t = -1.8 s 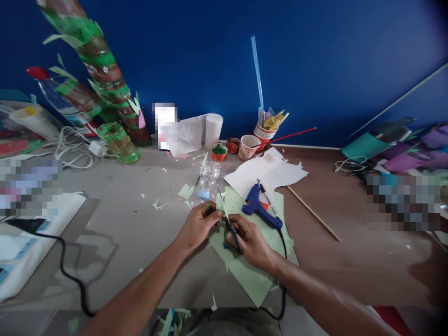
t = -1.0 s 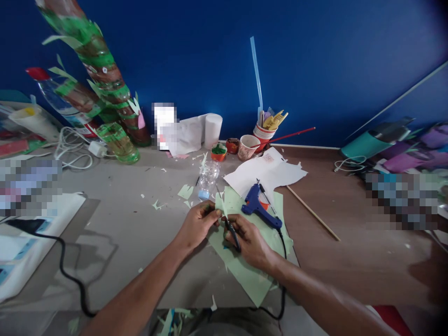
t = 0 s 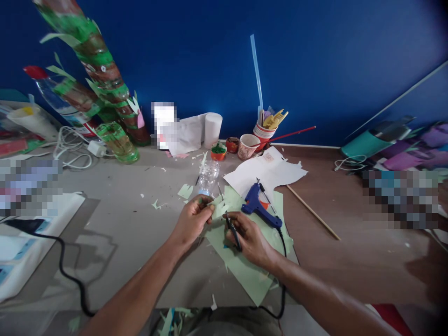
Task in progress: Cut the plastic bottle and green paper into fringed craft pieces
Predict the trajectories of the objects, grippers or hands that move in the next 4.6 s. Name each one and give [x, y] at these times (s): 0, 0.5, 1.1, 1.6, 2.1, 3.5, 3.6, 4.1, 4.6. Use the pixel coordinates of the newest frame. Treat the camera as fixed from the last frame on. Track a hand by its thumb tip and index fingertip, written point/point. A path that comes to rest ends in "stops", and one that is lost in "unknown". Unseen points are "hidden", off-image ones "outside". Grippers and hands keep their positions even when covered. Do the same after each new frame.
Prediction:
left hand: [214, 205]/[214, 207] [213, 204]/[212, 207] [214, 204]/[213, 207] [216, 205]/[214, 209] [208, 200]/[206, 203] [208, 198]/[205, 203] [208, 198]/[205, 203] [208, 199]/[205, 204] [207, 197]/[203, 198]

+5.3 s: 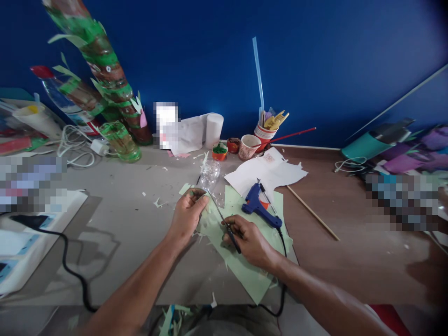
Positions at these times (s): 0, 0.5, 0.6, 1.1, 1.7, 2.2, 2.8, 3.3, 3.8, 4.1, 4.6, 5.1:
black-handled scissors: [226, 224] [234, 218] [234, 219] [230, 212] [234, 214] [231, 218] stops
small fringed green paper piece: [211, 204] [206, 204] [205, 204] [202, 203] [193, 193] [184, 184] [176, 177] hidden hidden hidden [175, 182] [175, 182]
small green paper rectangle: [185, 189] [185, 189] [185, 189] [185, 189] [185, 189] [185, 189] [185, 189] [187, 187] [186, 188] [194, 196] stops
left hand: [208, 196]/[204, 197] [204, 193]/[201, 191] [205, 194]/[201, 189] [200, 194]/[198, 188] [193, 184]/[185, 180] [182, 180]/[177, 178] [175, 177]/[166, 175] [188, 193]/[183, 190] [188, 191]/[186, 190] [199, 203]/[195, 188] [206, 206]/[200, 197] [203, 201]/[203, 204]
right hand: [225, 236]/[223, 228] [231, 228]/[231, 223] [231, 230]/[231, 223] [233, 226]/[232, 210] [237, 221]/[235, 209] [234, 226]/[234, 217] [234, 226]/[233, 216] [234, 225]/[231, 216] [235, 225]/[231, 215] [236, 230]/[229, 214] [238, 232]/[231, 215] [238, 233]/[230, 217]

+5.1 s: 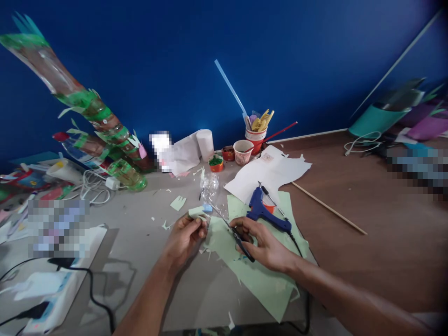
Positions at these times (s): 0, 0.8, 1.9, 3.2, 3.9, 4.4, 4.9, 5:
black-handled scissors: [232, 230] [242, 215] [231, 235] [226, 240] stops
small green paper rectangle: [197, 213] [215, 228] [209, 225] stops
left hand: [202, 219]/[203, 221] [212, 234]/[211, 238] [202, 218]/[201, 222] [207, 219]/[204, 224] stops
right hand: [241, 246]/[230, 230] [237, 234]/[238, 215] [235, 245]/[228, 236] [225, 254]/[223, 244] stops

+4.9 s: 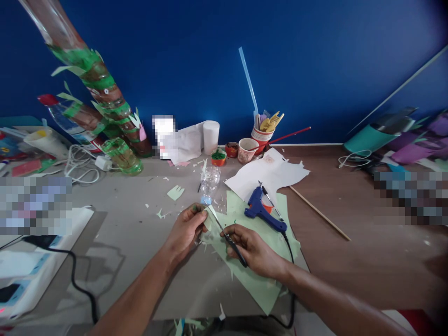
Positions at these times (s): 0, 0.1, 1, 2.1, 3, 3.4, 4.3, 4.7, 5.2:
black-handled scissors: [225, 234] [225, 234] [225, 235] [227, 237] [232, 228] [229, 234] stops
left hand: [208, 211]/[206, 217] [209, 212]/[206, 217] [208, 211]/[205, 216] [207, 210]/[204, 215] [205, 210]/[202, 212] [205, 211]/[202, 213] [211, 221]/[207, 221] [213, 222]/[209, 224] [215, 223]/[212, 224]
right hand: [224, 248]/[223, 240] [224, 248]/[223, 240] [224, 249]/[222, 240] [225, 256]/[223, 241] [239, 241]/[236, 225] [237, 243]/[236, 234] [222, 228]/[215, 226] [223, 226]/[219, 230] [224, 226]/[222, 231]

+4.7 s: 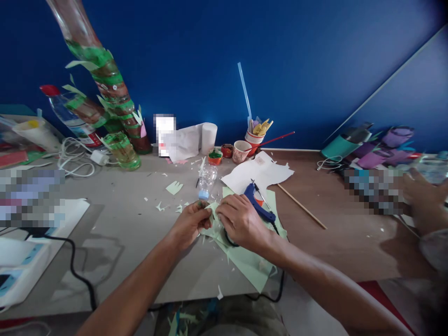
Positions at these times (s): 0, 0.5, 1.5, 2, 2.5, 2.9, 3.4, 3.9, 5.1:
small green paper rectangle: [213, 208] [215, 211] [210, 207] [209, 203] [200, 201] hidden hidden hidden hidden
left hand: [214, 210]/[209, 212] [215, 210]/[212, 213] [209, 202]/[203, 209] [207, 203]/[203, 203] [197, 198]/[194, 196] [187, 200]/[190, 198] [169, 231]/[178, 228] [181, 222]/[191, 208] [212, 293]/[223, 278]
right hand: [222, 212]/[219, 217] [224, 212]/[221, 217] [226, 215]/[221, 218] [233, 208]/[227, 211] [234, 211]/[229, 210] [233, 214]/[228, 214] [235, 214]/[229, 214] [234, 213]/[230, 213] [231, 216]/[227, 215]

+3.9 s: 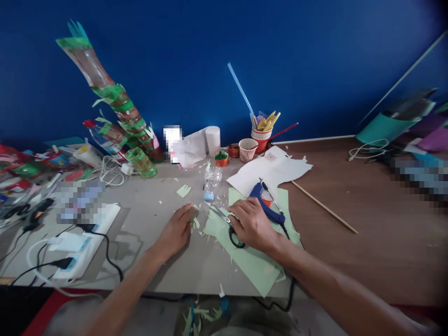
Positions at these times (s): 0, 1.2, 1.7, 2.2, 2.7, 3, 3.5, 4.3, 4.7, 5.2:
black-handled scissors: [231, 226] [231, 226] [231, 226] [231, 224] [231, 215] [231, 207] [243, 194] [249, 188] [249, 189] [245, 188]
medium green paper offcut: [216, 225] [216, 225] [216, 225] [222, 227] [218, 226] [205, 216] [211, 234] stops
left hand: [189, 222]/[197, 210] [207, 289]/[221, 277] [211, 266]/[220, 261] [214, 228]/[209, 226] [203, 224]/[199, 223] [189, 219]/[183, 220] [196, 225]/[192, 211] [240, 242]/[243, 233] [225, 219]/[230, 218] [218, 217]/[224, 217]
right hand: [233, 214]/[229, 215] [231, 217]/[228, 217] [235, 212]/[232, 214] [235, 230]/[237, 225] [238, 223]/[236, 217] [241, 217]/[232, 207] [248, 199]/[239, 191] [254, 197]/[243, 183] [252, 201]/[241, 185] [246, 199]/[238, 187]

